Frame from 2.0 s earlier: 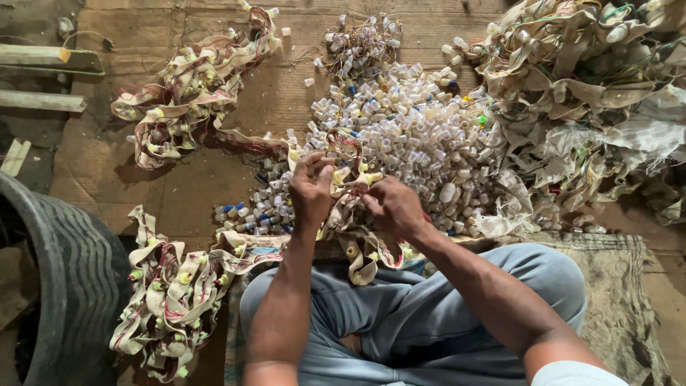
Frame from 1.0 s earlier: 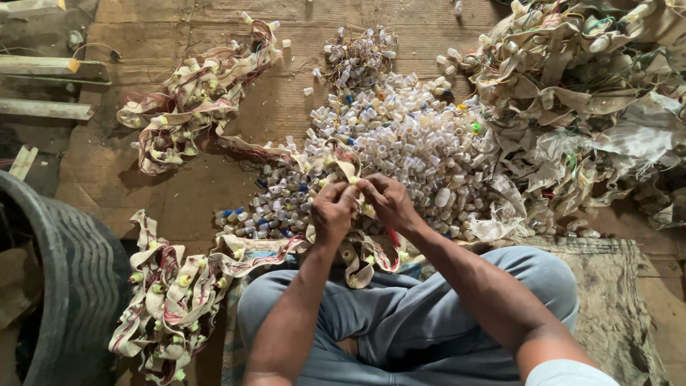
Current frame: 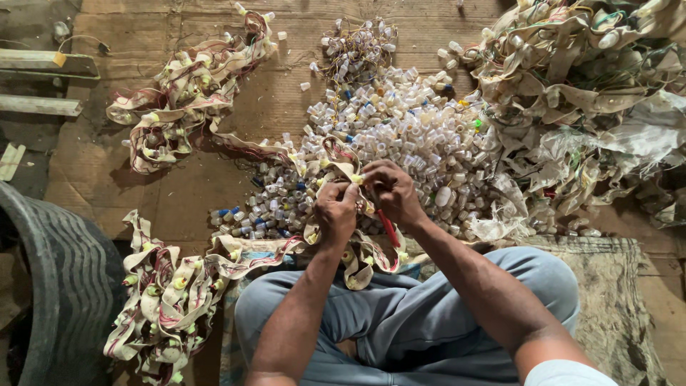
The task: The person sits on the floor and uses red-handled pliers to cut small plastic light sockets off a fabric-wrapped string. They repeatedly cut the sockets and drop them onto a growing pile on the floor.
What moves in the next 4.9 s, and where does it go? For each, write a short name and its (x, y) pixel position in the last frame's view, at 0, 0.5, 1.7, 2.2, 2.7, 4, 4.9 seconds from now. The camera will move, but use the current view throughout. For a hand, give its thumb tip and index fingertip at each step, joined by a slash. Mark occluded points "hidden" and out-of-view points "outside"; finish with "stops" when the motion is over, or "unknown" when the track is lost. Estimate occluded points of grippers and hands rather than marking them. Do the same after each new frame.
cream fabric light string with red wires and sockets: (352, 191) (350, 189) (335, 214) (320, 205) (349, 195) (343, 195) (354, 203)
left hand: (353, 185)/(350, 187) (349, 180)/(349, 181) (306, 180)/(312, 183) (291, 169)/(300, 169) (351, 191)/(349, 192) (341, 179)/(340, 198) (386, 218)/(375, 225)
right hand: (365, 174)/(366, 174) (376, 168)/(375, 161) (339, 225)/(350, 228) (382, 188)/(390, 161) (362, 187)/(353, 186) (358, 196)/(356, 195) (368, 181)/(367, 187)

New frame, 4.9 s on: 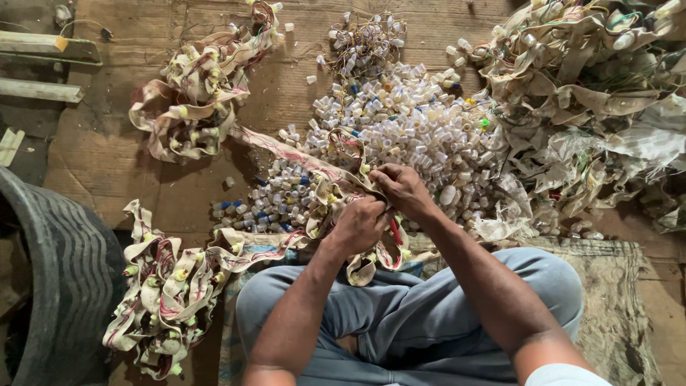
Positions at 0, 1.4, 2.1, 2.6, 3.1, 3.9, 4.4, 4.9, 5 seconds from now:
cream fabric light string with red wires and sockets: (359, 195) (357, 193) (341, 189) (351, 187) (354, 190) (364, 192) (354, 187) stops
left hand: (391, 211)/(380, 218) (348, 177)/(353, 193) (328, 164)/(344, 168) (355, 178)/(365, 184) (347, 177)/(351, 195) (378, 204)/(374, 211) (353, 173)/(363, 185) (356, 176)/(353, 194) (353, 174)/(351, 194)
right hand: (374, 174)/(373, 180) (374, 190)/(368, 189) (359, 203)/(358, 199) (367, 185)/(364, 185) (364, 195)/(363, 180) (382, 164)/(380, 156) (369, 183)/(365, 180) stops

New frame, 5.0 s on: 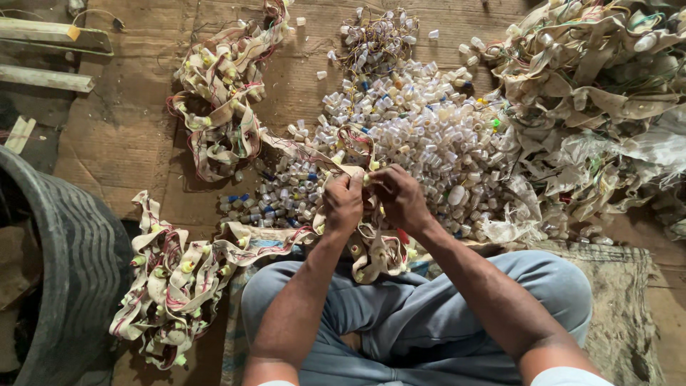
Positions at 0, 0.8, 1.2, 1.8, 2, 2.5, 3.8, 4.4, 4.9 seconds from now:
left hand: (359, 172)/(356, 192) (358, 170)/(354, 189) (396, 206)/(388, 215) (359, 167)/(351, 196) (360, 168)/(355, 196) (360, 170)/(361, 189) (358, 168)/(353, 200) (361, 170)/(369, 188) (371, 191)/(375, 201)
right hand: (372, 186)/(370, 177) (401, 161)/(406, 142) (377, 173)/(371, 178) (369, 191)/(371, 187) (371, 187)/(370, 184) (374, 187)/(376, 173) (377, 185)/(379, 172) (379, 186)/(380, 167) (384, 177)/(377, 170)

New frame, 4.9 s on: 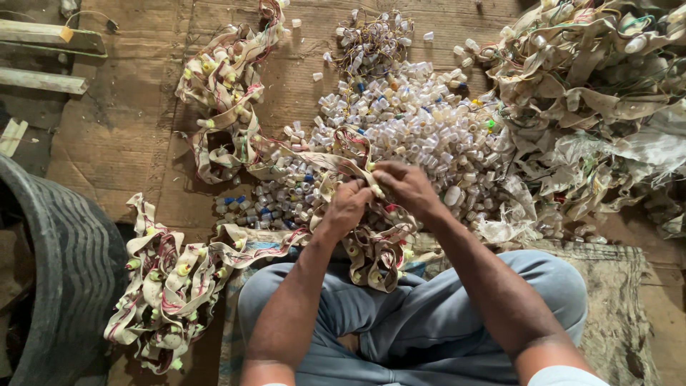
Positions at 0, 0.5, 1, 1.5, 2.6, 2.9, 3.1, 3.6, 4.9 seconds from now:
cream fabric light string with red wires and sockets: (368, 188) (352, 183) (360, 187) (363, 192) (365, 198) (364, 191) (356, 184) (347, 184) (364, 188)
left hand: (368, 191)/(372, 201) (349, 167)/(355, 173) (359, 176)/(357, 185) (354, 176)/(352, 188) (352, 181)/(348, 191) (359, 178)/(360, 185) (324, 160)/(333, 169) (321, 155)/(333, 166) (371, 189)/(371, 178)
right hand: (380, 177)/(374, 170) (364, 200)/(360, 185) (371, 181)/(371, 178) (370, 185)/(366, 175) (390, 171)/(384, 157) (370, 187)/(369, 180) (377, 186)/(372, 181) (363, 203)/(358, 192) (379, 178)/(384, 194)

